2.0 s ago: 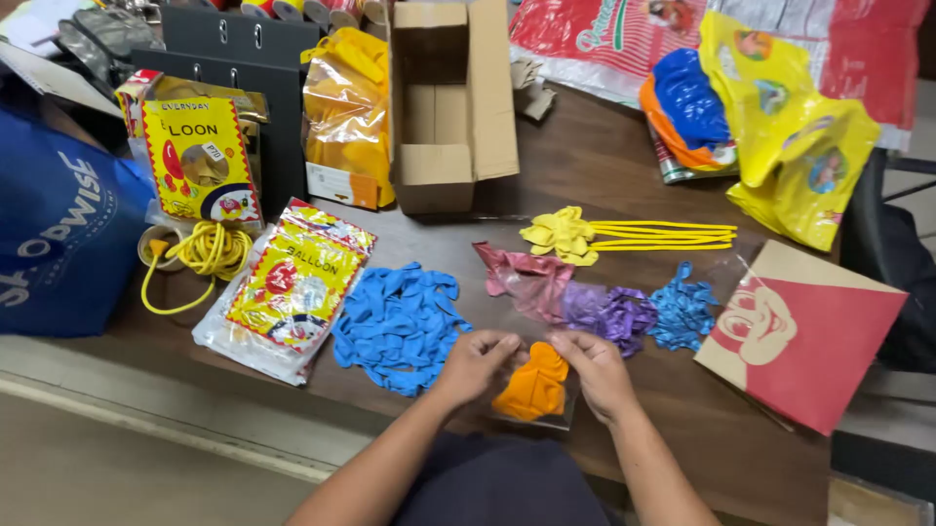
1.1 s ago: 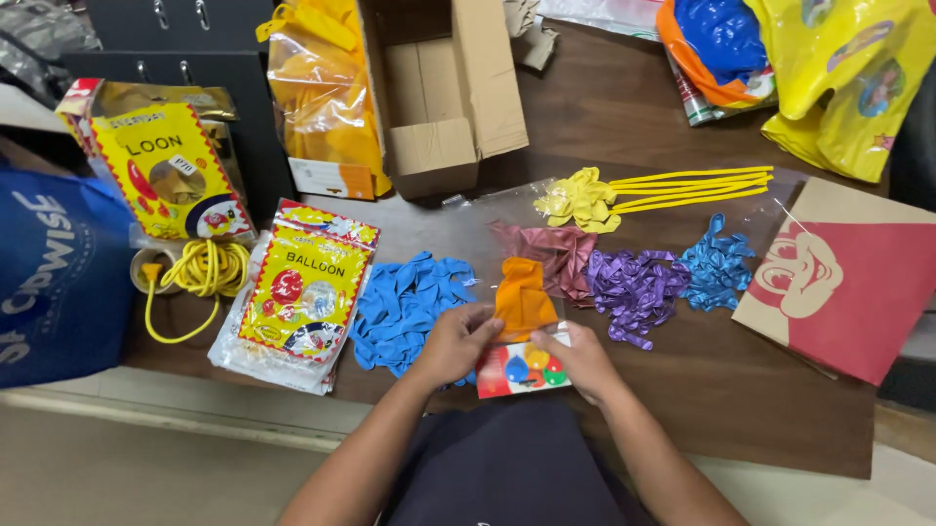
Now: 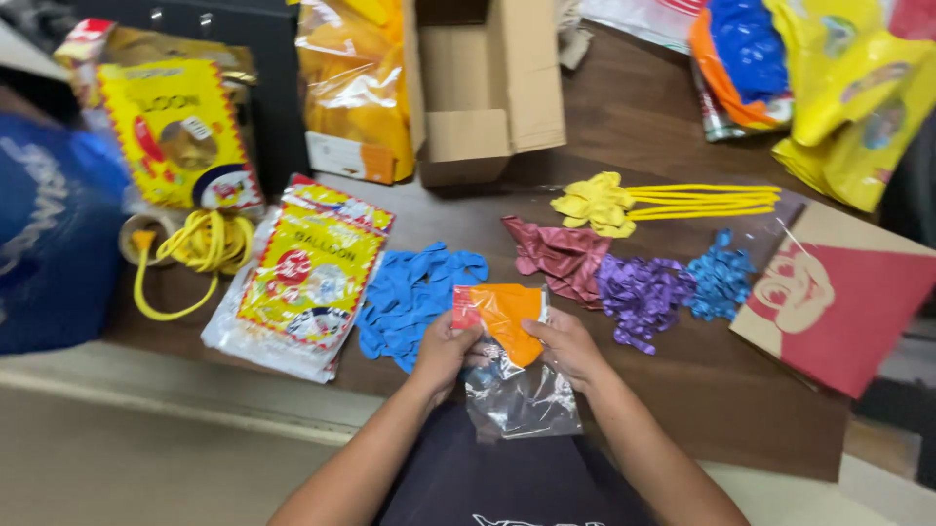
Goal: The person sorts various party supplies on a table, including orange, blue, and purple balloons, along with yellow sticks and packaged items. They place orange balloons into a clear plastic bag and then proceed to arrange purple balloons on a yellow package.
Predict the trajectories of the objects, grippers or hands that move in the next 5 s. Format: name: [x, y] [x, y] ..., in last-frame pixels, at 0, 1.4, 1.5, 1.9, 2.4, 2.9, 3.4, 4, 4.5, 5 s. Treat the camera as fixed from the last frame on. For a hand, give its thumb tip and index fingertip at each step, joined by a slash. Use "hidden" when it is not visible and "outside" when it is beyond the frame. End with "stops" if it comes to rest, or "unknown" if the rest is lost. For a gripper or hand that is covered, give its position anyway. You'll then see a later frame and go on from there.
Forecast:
clear bag of orange balloons: [512, 339] [537, 381] [518, 373] [350, 297] [205, 181] [195, 158] [195, 158] [195, 158] [240, 151] [239, 165]
left hand: [480, 327]/[481, 315] [504, 380]/[504, 373] [476, 372]/[478, 363] [342, 323]/[349, 310] [221, 222]/[256, 214] [350, 281]/[368, 290] [449, 311]/[442, 314] [343, 266]/[344, 264] [196, 181]/[156, 172] [217, 210]/[164, 182]
right hand: [526, 321]/[514, 303] [548, 349]/[535, 350] [544, 353]/[525, 344] [494, 328]/[461, 314] [330, 202]/[336, 186] [409, 286]/[420, 251] [516, 356]/[523, 334] [494, 291]/[492, 283] [313, 247]/[316, 236] [295, 201]/[293, 200]

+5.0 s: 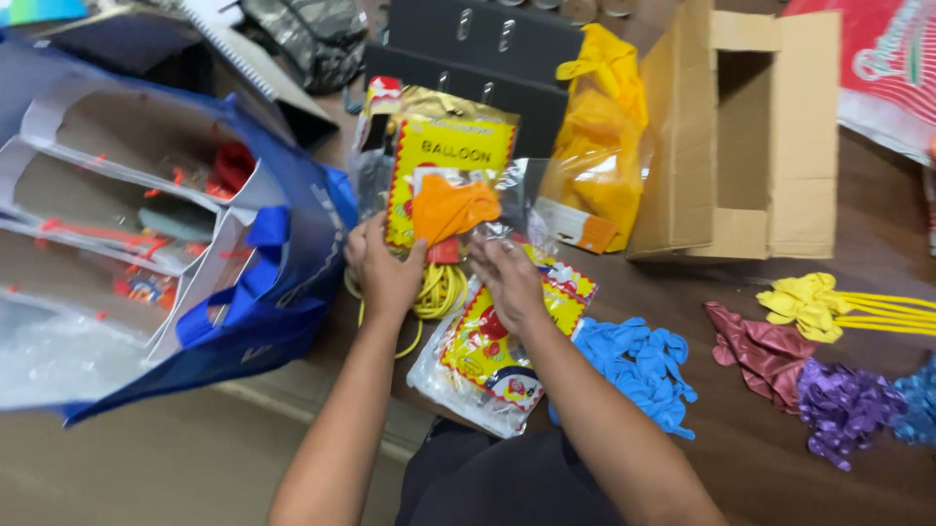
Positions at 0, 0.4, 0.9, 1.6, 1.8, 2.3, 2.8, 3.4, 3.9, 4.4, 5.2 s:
clear bag of orange balloons: [459, 207] [561, 299] [711, 383] [648, 365] [627, 319] [633, 263] [654, 273] stops
yellow packet of gold balloons: [450, 164] [450, 164] [450, 164] [450, 164] [450, 164] [450, 164] [450, 164] [440, 182] [462, 197] [447, 191] [472, 215]
empty yellow balloon packet: [512, 333] [512, 333] [512, 333] [512, 333] [512, 333] [512, 333] [512, 333] [512, 333] [512, 333] [512, 333] [531, 336]
left hand: [422, 244]/[384, 214] [521, 310]/[518, 262] [697, 399]/[693, 365] [627, 388]/[608, 381] [608, 335]/[595, 323] [602, 279]/[598, 261] [522, 285]/[505, 257] [420, 261]/[392, 237] [445, 255]/[419, 221] [399, 217]/[395, 207] [501, 360]/[480, 310]
right hand: [495, 245]/[488, 241] [592, 338]/[583, 334] [720, 445]/[718, 415] [673, 377]/[667, 367] [658, 329]/[654, 317] [684, 360]/[696, 335] [576, 314]/[574, 297] [466, 227]/[481, 211] [475, 237]/[481, 212] [489, 226]/[496, 207] [561, 315]/[569, 306]

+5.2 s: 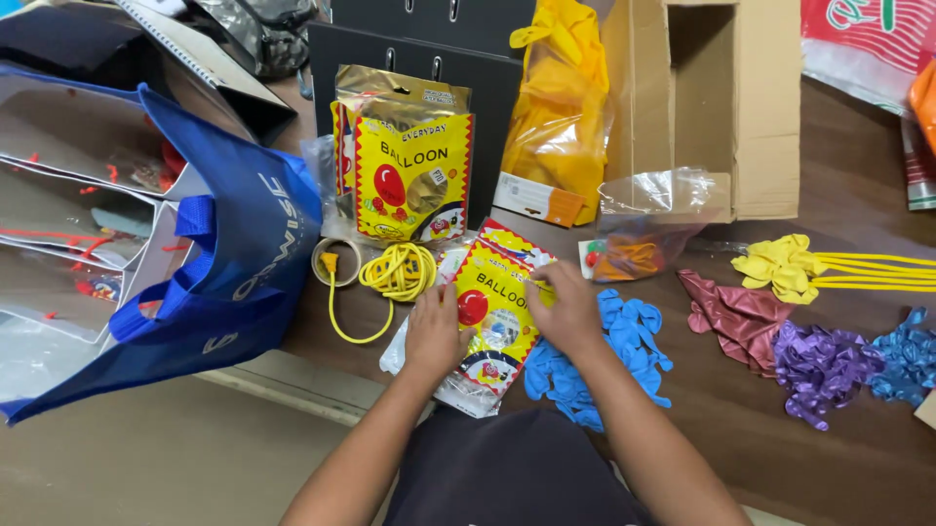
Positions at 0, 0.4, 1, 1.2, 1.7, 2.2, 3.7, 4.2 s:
clear bag of orange balloons: [633, 250] [620, 257] [627, 251] [624, 271] [605, 304] [503, 215] [410, 208] [410, 208]
empty yellow balloon packet: [496, 304] [500, 306] [512, 319] [512, 319] [512, 319] [512, 319] [523, 288] [523, 290]
left hand: [473, 333]/[451, 283] [509, 322]/[496, 288] [606, 283]/[575, 250] [612, 289]/[606, 266] [581, 309]/[590, 300] [498, 277]/[500, 276] [504, 330]/[482, 274] [501, 324]/[481, 276]
right hand: [531, 285]/[539, 275] [623, 276]/[663, 254] [635, 277]/[635, 273] [626, 303]/[625, 295] [620, 335]/[609, 324] [534, 239]/[533, 239] [554, 294]/[570, 277] [554, 292]/[557, 287]

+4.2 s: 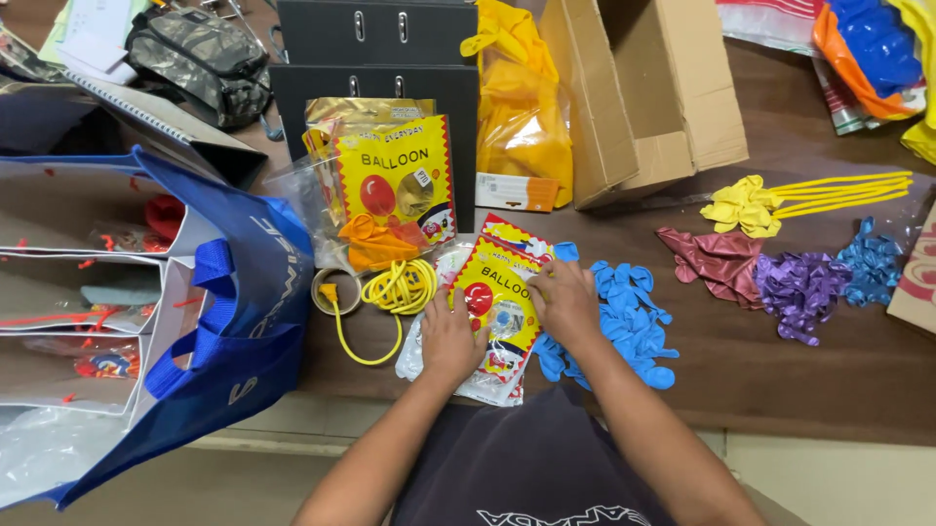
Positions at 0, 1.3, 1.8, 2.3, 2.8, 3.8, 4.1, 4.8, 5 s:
empty yellow balloon packet: [499, 295] [751, 394] [754, 400] [718, 406] [739, 384] [803, 411] [743, 410] [605, 377] [629, 380]
left hand: [488, 332]/[458, 291] [696, 371]/[686, 369] [709, 377]/[698, 374] [693, 381]/[684, 373] [707, 375]/[689, 369] [732, 397]/[724, 387] [653, 384]/[655, 369] [515, 363]/[521, 348] [542, 355]/[547, 345]
right hand: [529, 290]/[530, 285] [678, 418]/[688, 411] [693, 431]/[687, 407] [671, 444]/[686, 437] [704, 418]/[697, 410] [756, 425]/[698, 413] [759, 391]/[724, 364] [657, 323]/[659, 316] [680, 334]/[680, 328]

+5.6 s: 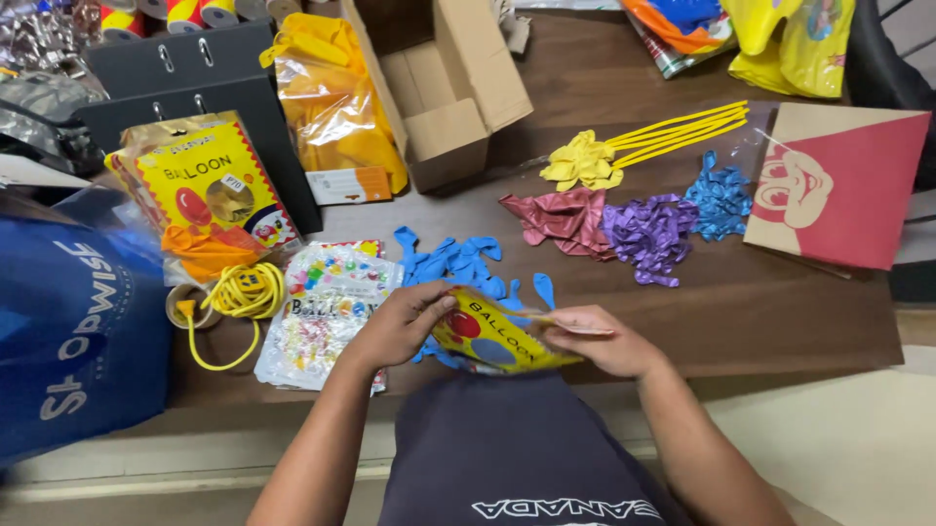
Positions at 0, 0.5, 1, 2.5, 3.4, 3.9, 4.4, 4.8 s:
empty yellow balloon packet: [494, 333] [539, 310] [542, 325] [408, 327] [440, 313] [406, 328] [432, 324] [389, 342]
left hand: [453, 301]/[463, 298] [517, 330]/[518, 309] [531, 356]/[525, 331] [431, 353]/[438, 348] [438, 360]/[444, 342] [395, 364]/[402, 348] [472, 363]/[473, 348] [380, 408]/[365, 396]
right hand: [549, 342]/[537, 334] [550, 318]/[549, 320] [546, 316]/[537, 307] [551, 323]/[550, 317] [517, 299]/[509, 298] [520, 320]/[518, 298] [526, 321]/[528, 292] [438, 313]/[436, 300]

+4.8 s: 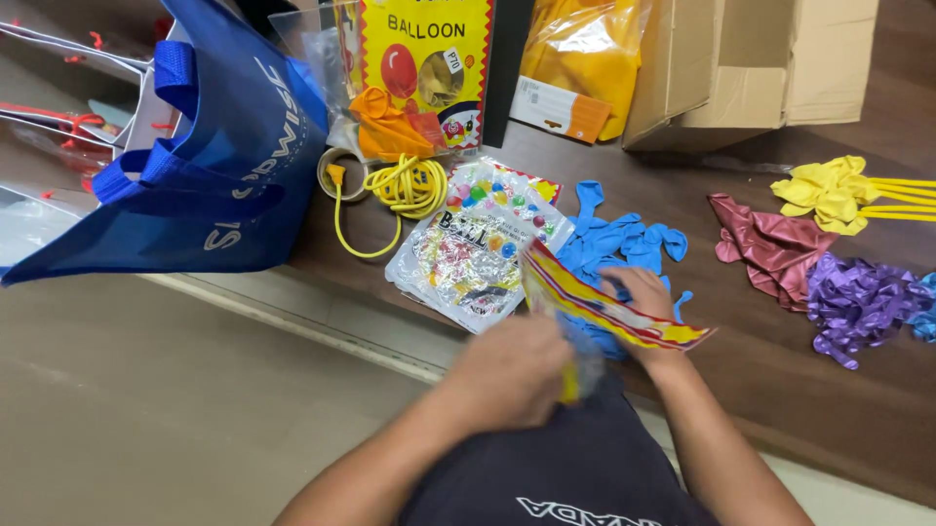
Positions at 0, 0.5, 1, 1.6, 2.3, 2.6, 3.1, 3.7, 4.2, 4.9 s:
empty yellow balloon packet: [592, 319] [321, 248] [400, 271] [498, 269] [531, 274] [522, 322] [567, 291] [460, 249] [684, 310] [844, 379]
white and clear balloon packet: [475, 244] [491, 249] [650, 236] [727, 310] [731, 325] [782, 329] [705, 339] [540, 260] [510, 232] [510, 232]
left hand: [557, 382]/[551, 366] [350, 291]/[336, 296] [388, 279]/[378, 273] [554, 246]/[554, 249] [586, 241]/[588, 244] [569, 256]/[575, 256] [566, 280]/[540, 285] [469, 266]/[442, 274] [713, 346]/[694, 329] [921, 454]/[918, 429]
right hand: [601, 289]/[604, 274] [544, 226]/[557, 215] [743, 257]/[748, 253] [809, 349]/[813, 329] [802, 340]/[798, 327] [859, 336]/[851, 327] [771, 302]/[764, 301] [624, 257]/[618, 248] [726, 347]/[722, 337] [841, 411]/[840, 402]

